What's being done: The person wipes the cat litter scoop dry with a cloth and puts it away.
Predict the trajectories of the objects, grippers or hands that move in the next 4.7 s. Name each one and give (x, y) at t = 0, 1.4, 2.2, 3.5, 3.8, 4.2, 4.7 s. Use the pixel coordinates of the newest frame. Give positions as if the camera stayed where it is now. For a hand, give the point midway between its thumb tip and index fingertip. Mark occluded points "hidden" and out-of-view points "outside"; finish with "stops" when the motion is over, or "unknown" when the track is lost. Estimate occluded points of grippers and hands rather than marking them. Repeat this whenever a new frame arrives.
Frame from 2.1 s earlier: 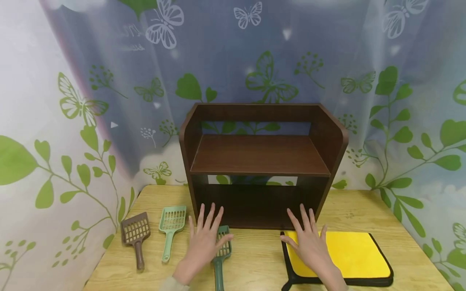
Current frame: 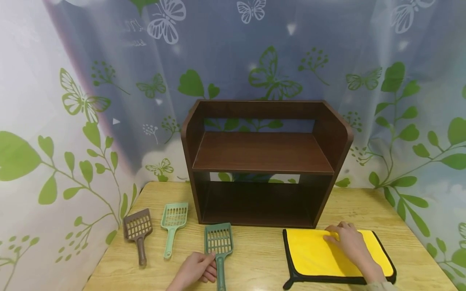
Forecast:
dark green litter scoop: (219, 246) (218, 241) (233, 223) (244, 217) (249, 218) (260, 223) (257, 222)
yellow cloth with black trim: (336, 255) (324, 245) (317, 238) (308, 235) (308, 230) (304, 222) (289, 207)
left hand: (218, 255) (212, 246) (225, 229) (235, 222) (240, 223) (248, 227) (253, 224)
right hand: (319, 231) (331, 218) (328, 211) (322, 203) (307, 195) (281, 194) (262, 209)

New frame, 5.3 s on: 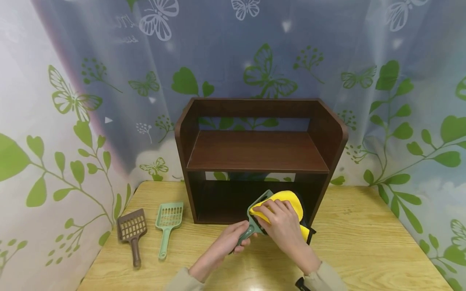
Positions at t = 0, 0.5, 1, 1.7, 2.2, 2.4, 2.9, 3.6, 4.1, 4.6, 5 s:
dark green litter scoop: (253, 221) (258, 222) (258, 222) (263, 223) (263, 225) (261, 225) (256, 221) (256, 225) (256, 219) (256, 214) (264, 223)
yellow cloth with black trim: (288, 205) (300, 209) (298, 240) (306, 237) (299, 210) (293, 207) (286, 207) (284, 219) (297, 242) (286, 244) (282, 237)
right hand: (255, 211) (268, 200) (271, 211) (290, 200) (269, 207) (263, 210) (260, 223) (275, 221) (291, 202) (287, 204) (283, 194)

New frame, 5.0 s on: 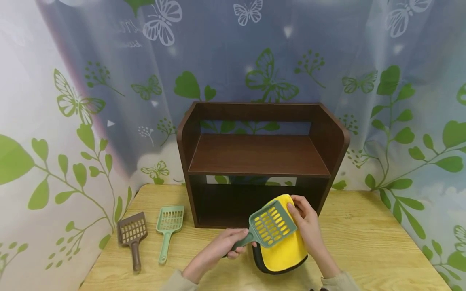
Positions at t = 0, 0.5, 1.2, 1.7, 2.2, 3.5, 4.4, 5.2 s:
dark green litter scoop: (266, 228) (261, 222) (267, 230) (264, 239) (269, 245) (257, 215) (256, 210) (260, 211)
yellow cloth with black trim: (283, 242) (283, 246) (288, 241) (298, 236) (291, 228) (280, 235) (277, 238) (272, 249)
left hand: (252, 229) (248, 225) (253, 231) (248, 235) (248, 240) (245, 218) (248, 219) (252, 221)
right hand: (285, 198) (287, 204) (289, 200) (277, 206) (255, 219) (284, 195) (276, 209) (279, 216)

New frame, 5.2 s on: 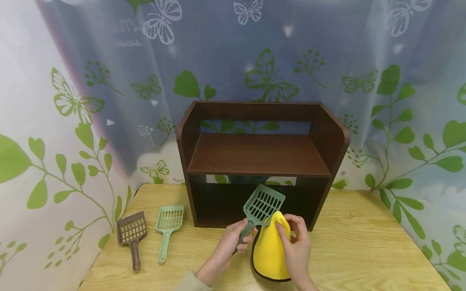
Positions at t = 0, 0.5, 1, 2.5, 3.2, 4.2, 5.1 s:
dark green litter scoop: (259, 210) (257, 211) (250, 212) (227, 142) stops
yellow cloth with black trim: (272, 249) (278, 237) (286, 236) stops
left hand: (252, 221) (247, 220) (238, 218) (223, 151) (223, 151) (220, 140) (169, 157)
right hand: (278, 216) (289, 205) (297, 203) stops

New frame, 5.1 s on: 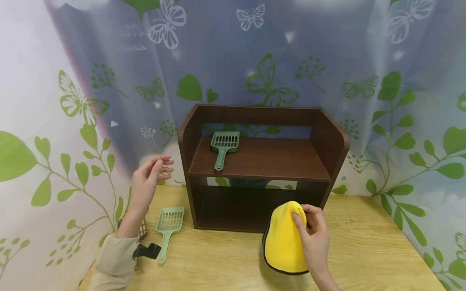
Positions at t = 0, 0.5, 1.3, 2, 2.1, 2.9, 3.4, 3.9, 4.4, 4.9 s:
light green litter scoop: (169, 226) (169, 226) (169, 226) (169, 227) (170, 227) (166, 234) (187, 236) (211, 232) (235, 227) (248, 224)
yellow cloth with black trim: (285, 240) (281, 240) (280, 242) (282, 242) (282, 241) (281, 242) (281, 242) (285, 241) (282, 235) (276, 234)
left hand: (171, 159) (161, 205) (171, 235) (171, 232) (170, 232) (164, 238) (181, 240) (205, 234) (227, 229) (242, 225)
right hand: (293, 207) (290, 208) (287, 209) (288, 209) (289, 209) (286, 210) (286, 209) (288, 208) (285, 204) (262, 206)

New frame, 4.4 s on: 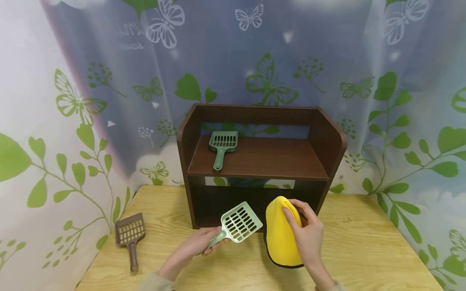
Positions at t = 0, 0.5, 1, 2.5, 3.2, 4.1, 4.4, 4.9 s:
light green litter scoop: (236, 226) (249, 223) (250, 223) (256, 223) (253, 223) (254, 225) (252, 220) (257, 213)
yellow cloth with black trim: (281, 234) (275, 233) (280, 215) (285, 236) (284, 212) (278, 221) (295, 241) (284, 242)
left hand: (226, 228) (241, 225) (248, 226) (249, 224) (253, 223) (247, 225) (243, 223) (246, 219)
right hand: (283, 203) (261, 205) (250, 219) (272, 203) (253, 216) (272, 221) (282, 209) (292, 203)

